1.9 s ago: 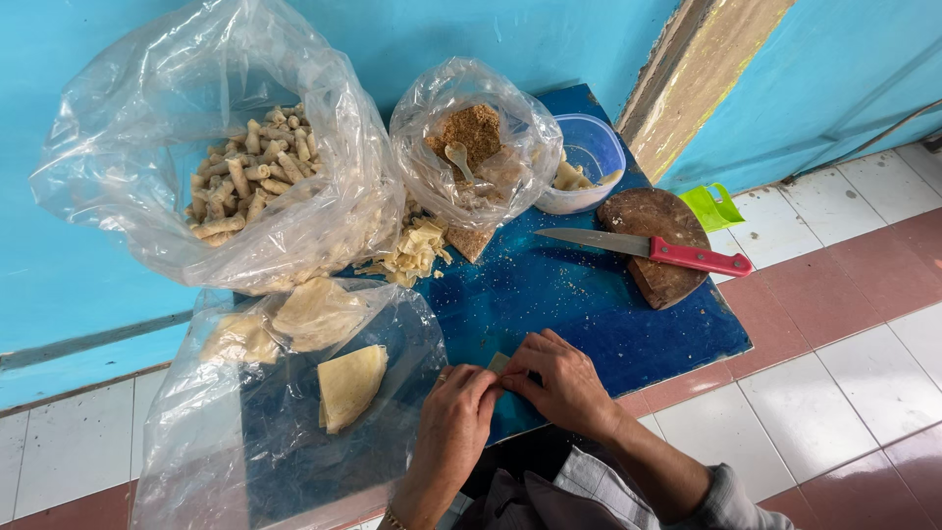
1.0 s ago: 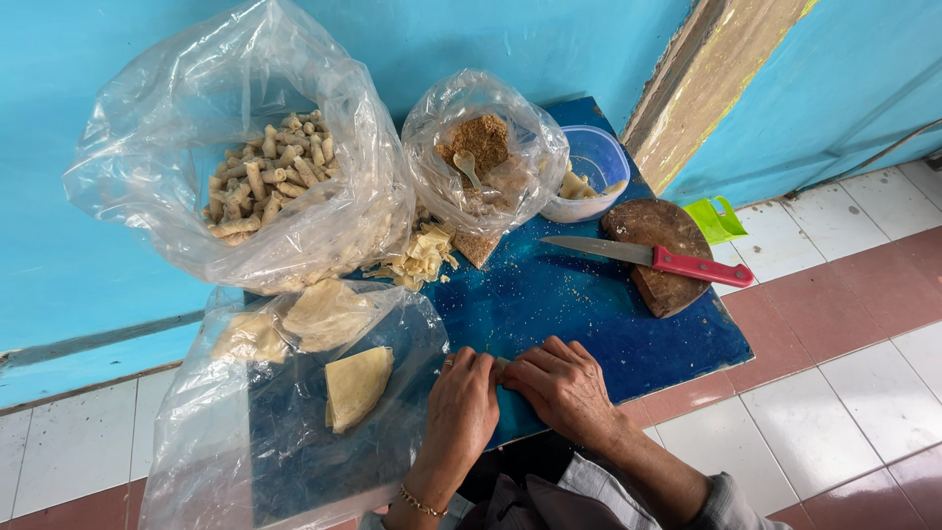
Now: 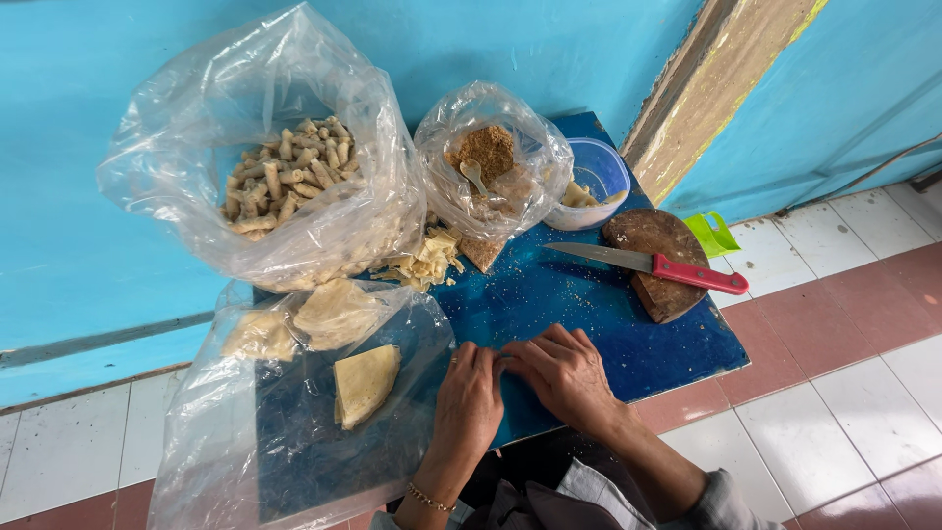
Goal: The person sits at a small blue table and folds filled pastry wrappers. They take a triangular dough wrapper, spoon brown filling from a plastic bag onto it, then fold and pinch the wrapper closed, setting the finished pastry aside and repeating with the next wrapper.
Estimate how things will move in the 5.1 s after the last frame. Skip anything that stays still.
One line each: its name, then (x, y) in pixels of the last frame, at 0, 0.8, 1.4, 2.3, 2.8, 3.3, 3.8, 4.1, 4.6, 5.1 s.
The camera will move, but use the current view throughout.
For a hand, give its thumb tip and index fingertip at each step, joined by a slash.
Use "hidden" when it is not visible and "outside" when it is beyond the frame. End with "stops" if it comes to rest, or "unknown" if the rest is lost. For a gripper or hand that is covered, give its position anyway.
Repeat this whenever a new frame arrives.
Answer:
triangular dough wrapper: hidden (361, 391) (376, 341) (513, 390) (516, 393) (518, 390) (514, 391) (514, 390) (519, 390) (524, 394)
left hand: (500, 365)/(494, 363) (321, 414)/(319, 409) (362, 389)/(342, 384) (484, 411)/(491, 390) (486, 412)/(494, 395) (489, 405)/(496, 386) (489, 405)/(494, 386) (491, 406)/(494, 387) (490, 409)/(497, 388) (491, 408)/(499, 394)
right hand: (510, 368)/(509, 350) (359, 380)/(349, 375) (379, 332)/(379, 328) (605, 196)/(581, 179) (555, 195)/(561, 184) (586, 284)/(563, 268) (545, 382)/(505, 358) (541, 376)/(507, 357) (564, 378)/(531, 366) (478, 175)/(486, 171)

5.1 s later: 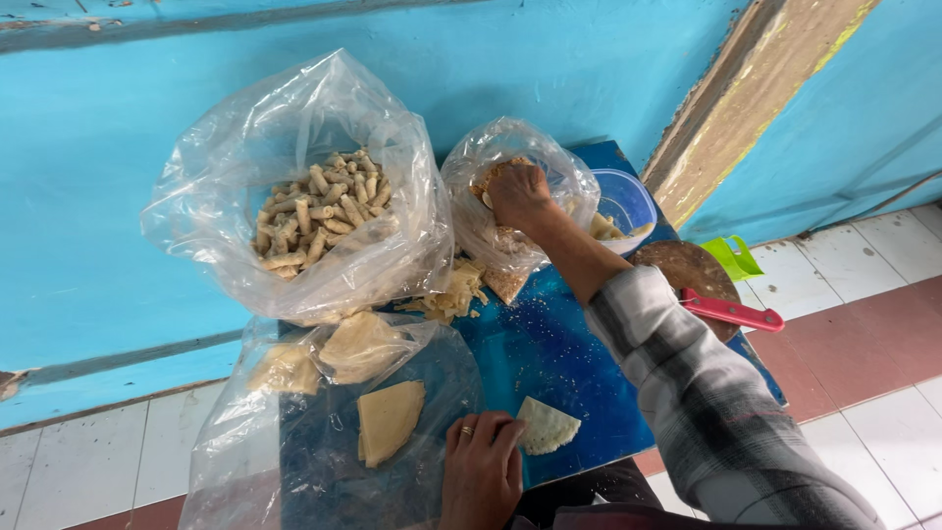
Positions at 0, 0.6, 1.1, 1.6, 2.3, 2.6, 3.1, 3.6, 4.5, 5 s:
small plastic spoon: (495, 204) (494, 202) (537, 288) (543, 413) (543, 414) (547, 414) (528, 228) hidden hidden hidden
triangular dough wrapper: (546, 427) (544, 425) (539, 423) (542, 424) (540, 426) (540, 427) (543, 425) (538, 424) (531, 422) (518, 412)
left hand: (513, 441)/(520, 427) (513, 443)/(518, 424) (504, 430)/(513, 415) (531, 426)/(519, 399) (525, 440)/(514, 408) (521, 443)/(509, 423) (529, 454)/(536, 437) (513, 447)/(500, 431) (526, 457)/(523, 433) (519, 425)/(509, 424)
right hand: (498, 201)/(506, 198) (520, 200)/(526, 216) (564, 292)/(558, 307) (579, 414)/(571, 401) (592, 421)/(571, 403) (592, 412)/(578, 400) (561, 237)/(554, 232) (558, 402)/(567, 392) (545, 463)/(539, 430) (527, 428)/(529, 410)

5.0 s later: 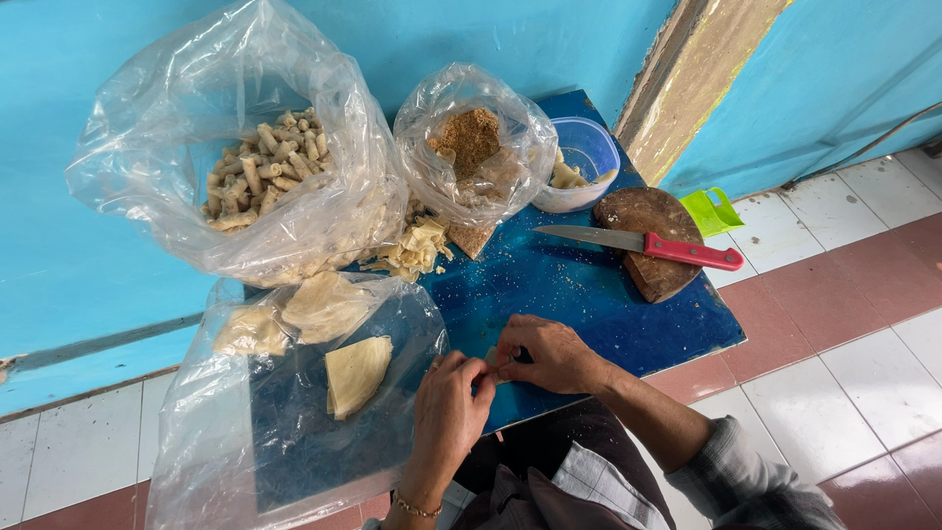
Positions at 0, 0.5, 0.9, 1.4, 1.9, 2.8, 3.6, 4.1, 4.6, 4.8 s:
triangular dough wrapper: (493, 365) (493, 362) (494, 357) (494, 357) (492, 350) (438, 280) hidden hidden hidden hidden
triangular dough wrapper: hidden hidden hidden hidden hidden (362, 362) (359, 373) (357, 369) (364, 361) (366, 319)
left hand: (494, 378)/(484, 377) (494, 380)/(491, 371) (488, 368)/(482, 370) (487, 369)/(486, 361) (487, 368)/(488, 354) (388, 379)/(396, 378) (349, 387)/(338, 372) (360, 386)/(343, 364) stops
right hand: (502, 380)/(504, 363) (501, 370)/(501, 362) (502, 378)/(505, 365) (504, 372)/(502, 360) (503, 361)/(499, 348) (469, 284)/(448, 265) (381, 387)/(367, 371) (386, 383)/(376, 368) (375, 357)/(376, 352) (378, 314)/(377, 314)

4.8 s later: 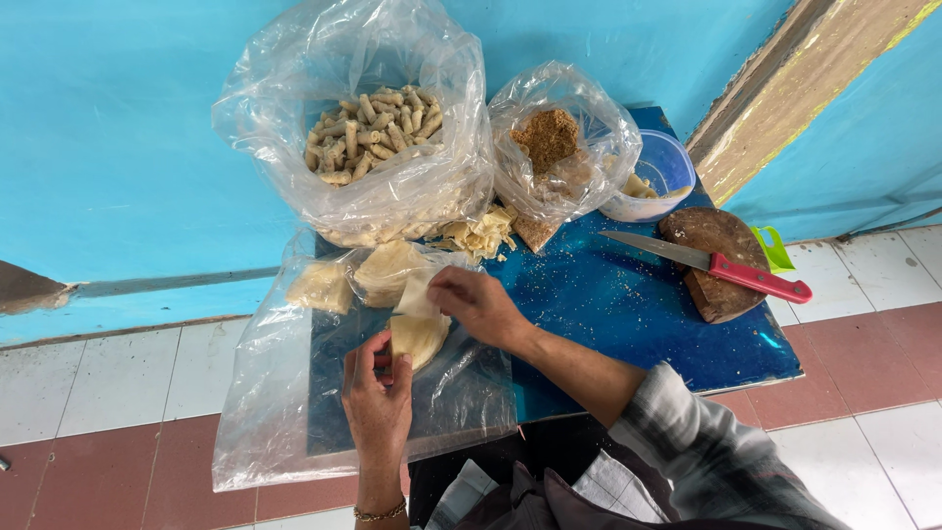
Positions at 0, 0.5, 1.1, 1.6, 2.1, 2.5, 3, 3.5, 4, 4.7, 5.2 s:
triangular dough wrapper: (419, 296) (553, 354) (546, 374) (553, 367) stops
left hand: (406, 354)/(391, 333) (531, 377)/(530, 358) (527, 401)/(531, 388) (535, 393)/(540, 376) (538, 394)/(540, 378) (539, 395)/(541, 379) (544, 393)/(544, 367) (546, 398)/(547, 380) stops
right hand: (430, 293)/(428, 293) (562, 400)/(547, 373) (609, 192)/(606, 176) (602, 323)/(578, 312) (577, 375)/(548, 344) (572, 372)/(544, 347) (603, 224)/(593, 205) (521, 164)/(535, 158) (554, 152)/(550, 155) (544, 161)/(547, 176) (572, 158)/(569, 165)

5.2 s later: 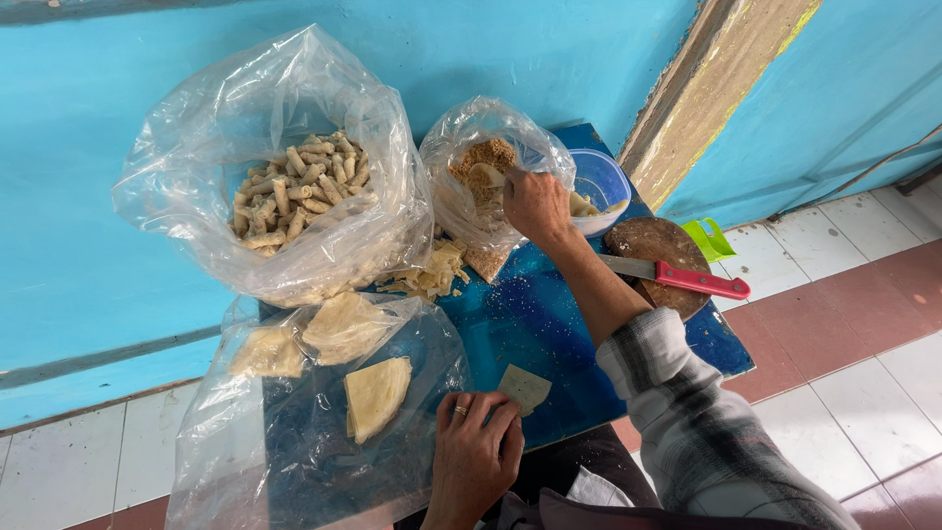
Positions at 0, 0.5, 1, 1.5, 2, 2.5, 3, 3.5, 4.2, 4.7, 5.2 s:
small plastic spoon: (490, 177) (516, 247) (520, 381) (516, 393) (530, 359) (508, 267) (486, 177) stops
triangular dough wrapper: (523, 389) (522, 388) (517, 392) (510, 394) (516, 398) (514, 395) (512, 394) (510, 392) (499, 389) stops
left hand: (516, 422)/(514, 409) (503, 410)/(508, 397) (507, 391)/(493, 359) (495, 415)/(489, 375) (512, 422)/(502, 387) (486, 419)/(478, 405) (492, 417)/(486, 414) (507, 421)/(502, 398) (497, 394)/(493, 394) stops
right hand: (514, 180)/(513, 186) (543, 253)/(535, 254) (556, 390)/(538, 368) (557, 403)/(535, 376) (565, 363)/(553, 344) (486, 156)/(490, 119) (531, 394)/(539, 385) (523, 415)/(529, 394) (506, 398)/(507, 386) (507, 393)/(512, 380) (509, 390)/(509, 379)

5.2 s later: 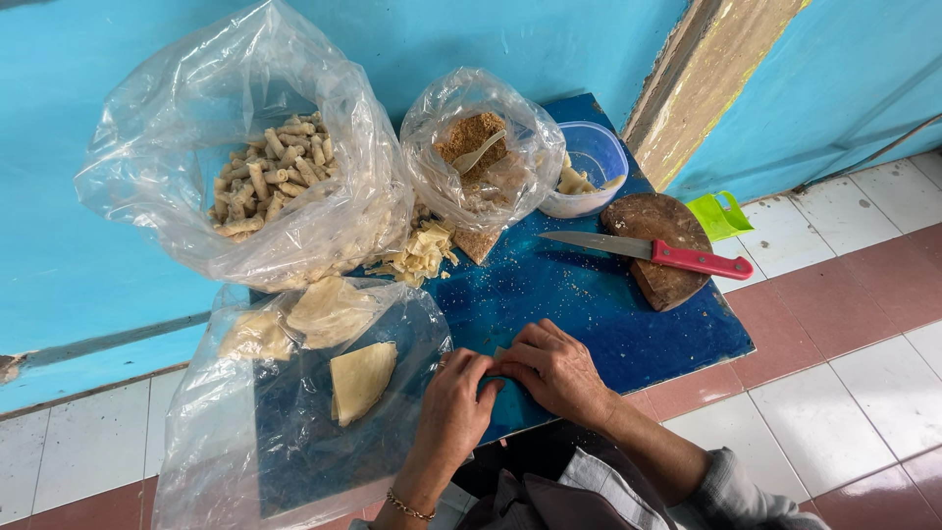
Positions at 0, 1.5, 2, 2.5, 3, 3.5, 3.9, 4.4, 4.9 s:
triangular dough wrapper: hidden (366, 375) (366, 375) (365, 377) (369, 372) (369, 374) (373, 346) (508, 343) (513, 371)
left hand: (497, 376)/(493, 370) (489, 346)/(484, 349) (343, 391)/(341, 388) (363, 392)/(354, 381) (364, 389)/(356, 382) (362, 383)/(356, 381) (365, 387)/(356, 379) (418, 386)/(421, 370) (491, 400)/(496, 386)
right hand: (503, 371)/(502, 360) (502, 361)/(493, 332) (341, 153)/(234, 104) (390, 379)/(377, 366) (388, 373)/(386, 365) (375, 379)/(373, 371) (383, 332)/(384, 325) (523, 365)/(509, 353) (602, 179)/(578, 171)

